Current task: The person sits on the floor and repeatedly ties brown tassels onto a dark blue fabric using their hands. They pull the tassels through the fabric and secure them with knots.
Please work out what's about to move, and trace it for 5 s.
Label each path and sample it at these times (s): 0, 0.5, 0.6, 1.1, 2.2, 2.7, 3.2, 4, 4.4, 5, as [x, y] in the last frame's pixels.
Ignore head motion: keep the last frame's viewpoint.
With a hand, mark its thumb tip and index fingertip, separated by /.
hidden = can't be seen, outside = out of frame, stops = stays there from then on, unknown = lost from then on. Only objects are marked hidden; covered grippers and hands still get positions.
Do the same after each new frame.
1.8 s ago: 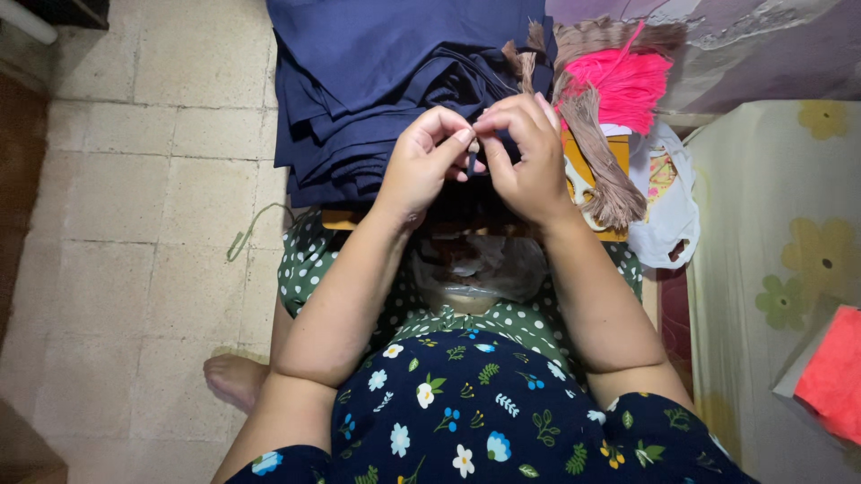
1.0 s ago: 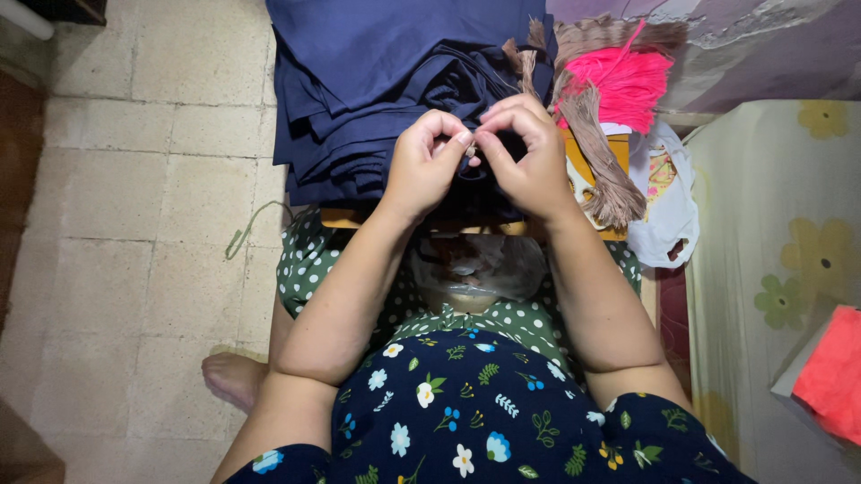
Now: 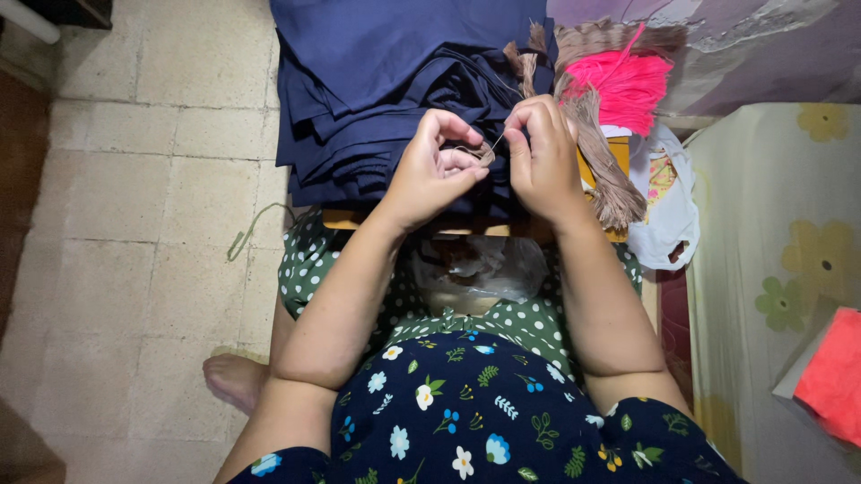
small brown tassel: [478, 152] [467, 145] [477, 147] hidden hidden [493, 119] stops
small bunch of brown threads: hidden hidden hidden hidden hidden hidden hidden [578, 155] [508, 159] [459, 109]
dark blue fabric drawstring: [457, 147] [455, 149] [456, 150] [475, 130] [456, 140] hidden hidden hidden hidden hidden
left hand: [483, 172]/[464, 129] [478, 169]/[457, 125] [477, 171]/[456, 133] [455, 138]/[456, 143] [406, 111]/[406, 106] [410, 126]/[419, 116] [431, 127]/[428, 119] [434, 131]/[432, 135] [505, 154]/[521, 157] [459, 123]/[474, 131]
right hand: [508, 127]/[513, 133] [490, 138]/[487, 146] [541, 103]/[536, 107] [549, 110]/[533, 114] [476, 136]/[485, 134] [514, 126]/[525, 138] [586, 124]/[584, 127] [590, 138]/[596, 124] [511, 175]/[516, 165] [489, 164]/[503, 159]

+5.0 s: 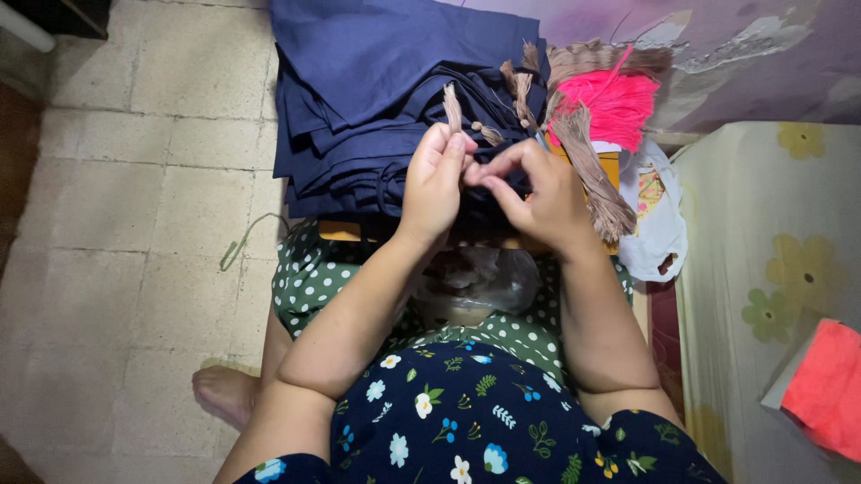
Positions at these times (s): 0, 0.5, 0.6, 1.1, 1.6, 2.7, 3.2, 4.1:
small bunch of brown threads: [456, 124] [476, 140] [476, 140] [466, 138] [460, 140] [467, 144] [475, 151] [467, 150]
left hand: [455, 137]/[470, 146] [472, 151]/[480, 159] [475, 152]/[481, 159] [471, 149]/[474, 159] [469, 149]/[470, 154] [475, 150]/[474, 155] [481, 163]/[479, 166] [472, 163]/[459, 176]
right hand: [484, 177]/[499, 173] [483, 141]/[481, 142] [484, 141]/[484, 143] [487, 147]/[486, 155] [491, 147]/[490, 157] [489, 139]/[485, 134] [511, 130]/[508, 141] [584, 104]/[590, 115]

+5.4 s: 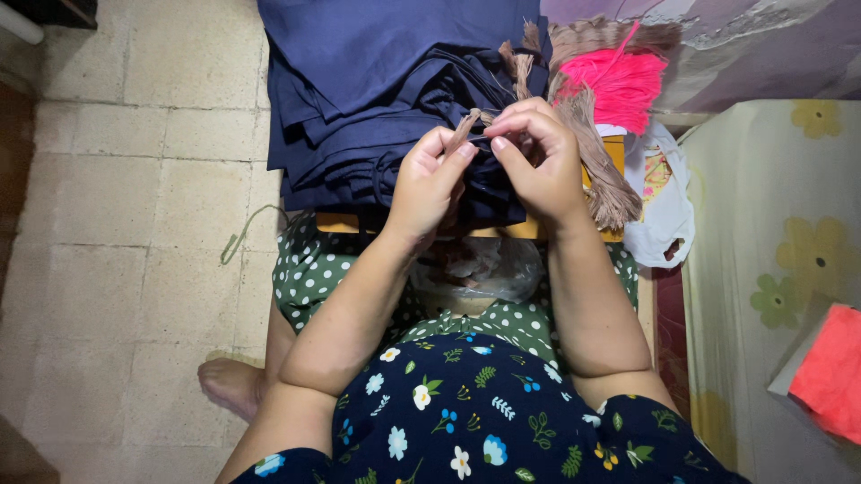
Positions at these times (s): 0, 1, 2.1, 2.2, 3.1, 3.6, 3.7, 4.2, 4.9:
small bunch of brown threads: [460, 136] [462, 137] [485, 168] [500, 169] [516, 164] [512, 158] [504, 169] [509, 166] [499, 174]
left hand: [470, 145]/[469, 150] [472, 149]/[462, 162] [475, 144]/[481, 123] [490, 161]/[490, 138] [488, 207]/[518, 192] [493, 170]/[508, 186] [497, 171]/[509, 190] [493, 176]/[511, 170] [496, 187]/[515, 185]
right hand: [494, 140]/[488, 133] [608, 76]/[600, 79] [497, 166]/[478, 150] [516, 152]/[493, 129] [552, 121]/[526, 101] [539, 169]/[514, 118] [514, 192]/[489, 145] [526, 153]/[501, 131] [516, 156]/[496, 142]

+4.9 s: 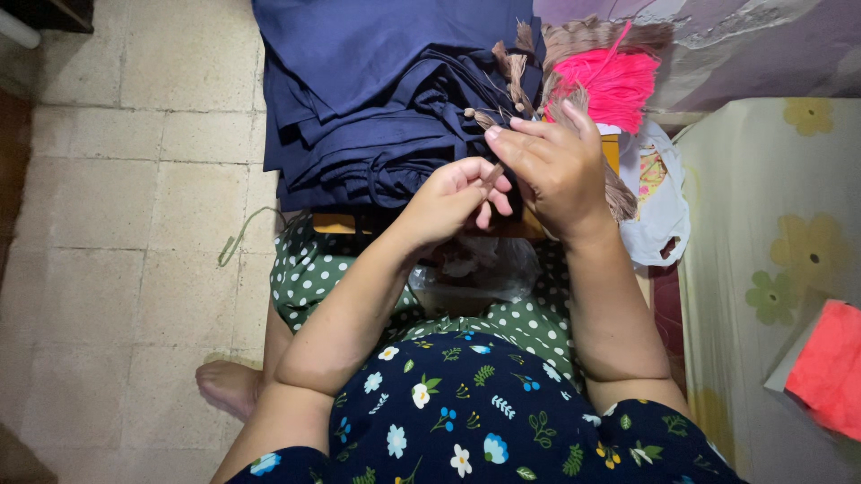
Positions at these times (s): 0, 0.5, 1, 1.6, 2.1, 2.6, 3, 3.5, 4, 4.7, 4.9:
small bunch of brown threads: [494, 173] [508, 156] [492, 163] [498, 164] [491, 156] [495, 161] [491, 162] [494, 168] [515, 182] [498, 168] [486, 149]
left hand: [491, 186]/[510, 184] [486, 165]/[496, 176] [485, 164]/[493, 179] [479, 160]/[489, 122] [485, 161]/[511, 149] [492, 166]/[498, 175] [489, 163]/[493, 179] [495, 181]/[493, 186] [501, 157]/[495, 137] [463, 151]/[474, 141] [474, 161]/[476, 154]
right hand: [510, 155]/[490, 142] [540, 152]/[531, 130] [489, 159]/[489, 150] [508, 146]/[509, 129] [489, 151]/[491, 144] [500, 163]/[500, 117] [500, 167]/[505, 118] [496, 171]/[493, 168] [534, 176]/[532, 174] [519, 158]/[515, 153] [500, 146]/[497, 138]

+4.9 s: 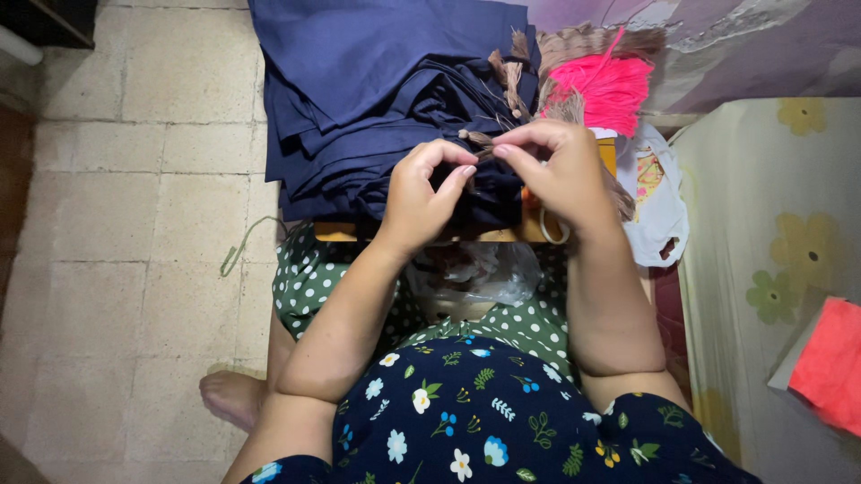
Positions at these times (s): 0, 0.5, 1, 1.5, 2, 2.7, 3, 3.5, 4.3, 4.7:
left hand: [473, 166]/[474, 160] [480, 167]/[467, 172] [477, 162]/[462, 171] [478, 159]/[467, 162] [475, 158]/[476, 160] [473, 154]/[480, 157] [471, 165]/[477, 161] [478, 176]/[482, 167] [457, 156]/[467, 152] [467, 148]/[475, 152]
right hand: [498, 151]/[495, 144] [484, 154]/[478, 151] [505, 135]/[477, 159] [504, 142]/[476, 156] [490, 157]/[484, 148] [481, 160]/[487, 154] [482, 160]/[487, 154] [487, 178]/[488, 147] [484, 155]/[479, 152] [481, 156]/[477, 151]

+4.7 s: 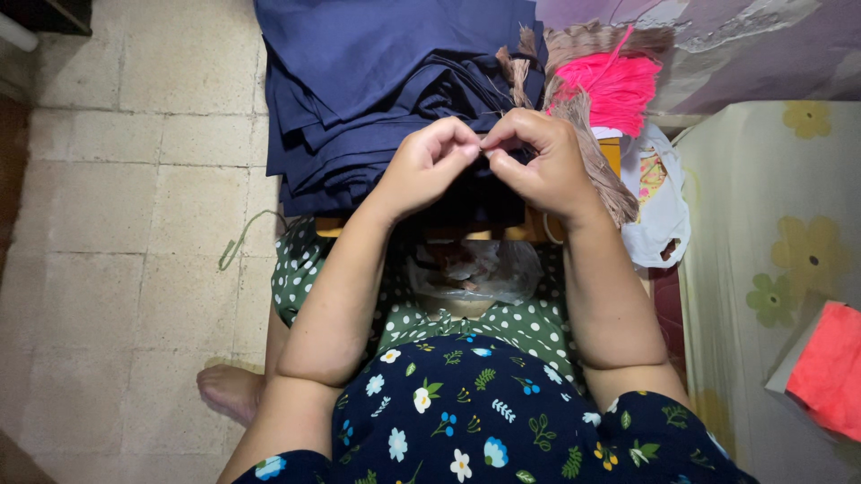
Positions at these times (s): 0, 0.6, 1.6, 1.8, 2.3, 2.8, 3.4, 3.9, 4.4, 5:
left hand: [471, 143]/[480, 147] [468, 135]/[469, 153] [464, 145]/[466, 162] [464, 142]/[469, 156] [471, 153]/[473, 160] [471, 149]/[472, 161] [476, 155]/[477, 164] [463, 153]/[484, 128] [471, 156]/[468, 168] [470, 160]/[472, 172]
right hand: [486, 151]/[482, 146] [483, 148]/[477, 143] [469, 149]/[464, 143] [471, 142]/[470, 144] [478, 147]/[478, 148] [542, 168]/[546, 170] [510, 179]/[515, 181] [450, 126]/[457, 129] [484, 105]/[496, 112] [496, 155]/[488, 130]

